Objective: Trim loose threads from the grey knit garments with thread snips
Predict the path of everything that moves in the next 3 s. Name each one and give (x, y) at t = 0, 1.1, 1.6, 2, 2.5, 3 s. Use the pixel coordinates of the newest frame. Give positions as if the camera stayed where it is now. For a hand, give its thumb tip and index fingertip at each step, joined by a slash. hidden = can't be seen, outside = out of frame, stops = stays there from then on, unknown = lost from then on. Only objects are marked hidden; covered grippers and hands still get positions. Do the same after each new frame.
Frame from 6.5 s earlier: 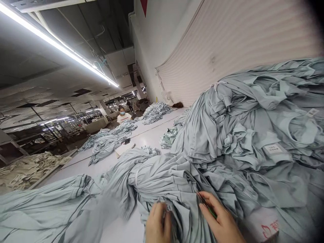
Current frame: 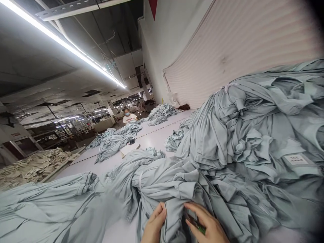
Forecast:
green thread snips: (196, 225) (205, 215) (198, 183) (208, 207) (197, 206) (200, 225)
left hand: (167, 207)/(167, 214) (166, 210)/(164, 219) (179, 220)/(181, 216) (198, 240)/(184, 224) (177, 207)/(177, 217) (177, 205)/(178, 215)
right hand: (190, 220)/(182, 206) (197, 214)/(190, 206) (196, 184)/(187, 173) (204, 206)/(200, 206) (204, 207)/(195, 204) (201, 225)/(192, 217)

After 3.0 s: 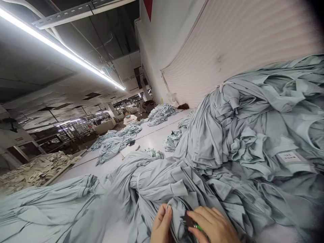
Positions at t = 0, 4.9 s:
green thread snips: (193, 224) (188, 175)
right hand: (195, 224)/(186, 217) (184, 175)/(181, 174)

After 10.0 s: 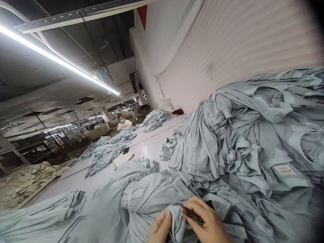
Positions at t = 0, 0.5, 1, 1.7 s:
green thread snips: (193, 216) (199, 224) (200, 195) (191, 189)
bundle of grey knit garments: (154, 200) (156, 200) (155, 198) (149, 194)
left hand: (171, 212)/(177, 209) (174, 215)/(180, 210) (170, 212)/(170, 208) (185, 205)/(182, 198)
right hand: (185, 214)/(181, 213) (194, 224)/(186, 212) (191, 195)/(190, 188) (185, 189)/(182, 188)

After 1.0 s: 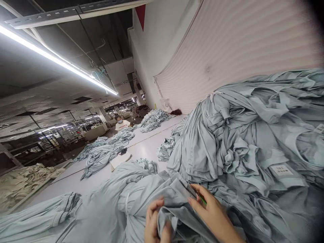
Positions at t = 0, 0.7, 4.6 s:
green thread snips: (199, 196) (189, 190) (124, 191)
bundle of grey knit garments: (153, 200) (147, 196) (115, 196)
left hand: (169, 214)/(169, 210) (184, 206)/(180, 199) (100, 209)/(95, 208)
right hand: (190, 196)/(188, 189) (184, 190)/(180, 189) (120, 194)/(120, 191)

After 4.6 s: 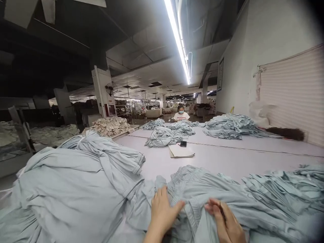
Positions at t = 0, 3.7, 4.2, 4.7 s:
green thread snips: (222, 212) hidden outside outside
bundle of grey knit garments: (202, 202) outside outside outside
right hand: (216, 210)/(210, 202) outside outside outside

